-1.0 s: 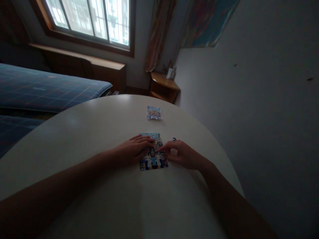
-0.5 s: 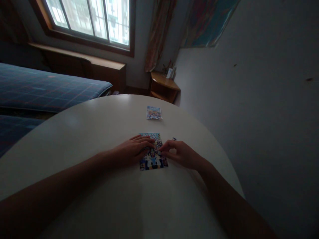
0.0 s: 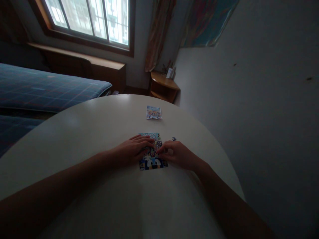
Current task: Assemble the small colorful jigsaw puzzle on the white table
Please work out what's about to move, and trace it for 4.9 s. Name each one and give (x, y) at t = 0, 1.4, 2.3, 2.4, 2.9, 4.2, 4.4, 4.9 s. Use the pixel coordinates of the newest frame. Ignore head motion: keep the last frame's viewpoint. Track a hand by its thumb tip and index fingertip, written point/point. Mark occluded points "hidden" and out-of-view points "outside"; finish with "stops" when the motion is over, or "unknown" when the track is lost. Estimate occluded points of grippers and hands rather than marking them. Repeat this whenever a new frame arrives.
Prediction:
small dark blue puzzle piece: (174, 139) (174, 141) (163, 150) (162, 151) (158, 148) hidden hidden hidden
right hand: (159, 157)/(157, 155) (173, 143)/(172, 141) (163, 154)/(161, 151) (162, 155)/(160, 152) (158, 152)/(157, 151) (148, 155)/(146, 156) (149, 155)/(146, 155) (150, 155)/(148, 151)

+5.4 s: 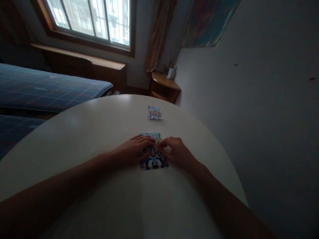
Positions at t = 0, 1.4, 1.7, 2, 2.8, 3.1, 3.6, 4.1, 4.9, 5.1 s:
small colorful jigsaw puzzle: (153, 151) (153, 150) (154, 156) (154, 155) (154, 156) (154, 156) (154, 155) (154, 159) stops
left hand: (149, 153)/(156, 147) (151, 157)/(151, 140) (151, 164)/(157, 143) (152, 158)/(156, 142) (147, 147)/(151, 140) (148, 150)/(151, 140) (152, 161)/(155, 140) (153, 164)/(162, 148) (153, 166)/(160, 149) (153, 167)/(160, 151)
right hand: (159, 149)/(158, 149) (154, 156)/(155, 140) (153, 167)/(153, 140) (153, 161)/(153, 140) (155, 155)/(154, 139) (155, 157)/(154, 139) (160, 144)/(158, 138) (162, 142)/(163, 140) (167, 142)/(168, 144) (167, 143)/(168, 144)

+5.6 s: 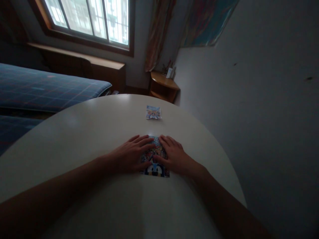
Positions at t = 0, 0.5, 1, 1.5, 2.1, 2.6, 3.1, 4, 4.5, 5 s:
small colorful jigsaw puzzle: (155, 156) (155, 156) (155, 155) (155, 154) (175, 127) (177, 125) (176, 119) (177, 119) (171, 123) (160, 141)
left hand: (151, 164)/(158, 146) (150, 158)/(156, 142) (149, 151)/(151, 142) (148, 150)/(151, 142) (144, 151)/(147, 141) (144, 151)/(148, 142) (144, 151)/(148, 141) (147, 156)/(151, 143) (145, 155)/(148, 141) (149, 158)/(147, 134)
right hand: (154, 156)/(157, 138) (151, 165)/(154, 140) (152, 162)/(153, 141) (154, 176)/(148, 163) (180, 135)/(178, 134) (175, 134)/(178, 132) (171, 137)/(175, 128) (171, 138)/(177, 127) (166, 143)/(169, 134) (165, 143)/(165, 133)

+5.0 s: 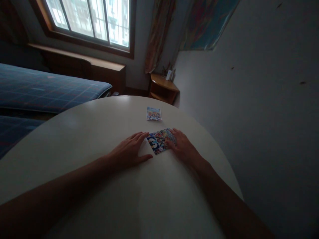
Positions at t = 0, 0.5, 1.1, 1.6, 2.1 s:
small colorful jigsaw puzzle: (161, 141) (153, 144) (152, 148) stops
left hand: (151, 156)/(149, 134) (149, 155)/(150, 133) (148, 159)/(153, 136) stops
right hand: (165, 142)/(165, 133) (164, 137)/(164, 131) (176, 131)/(169, 130) (164, 139)/(163, 134) (161, 146)/(162, 135)

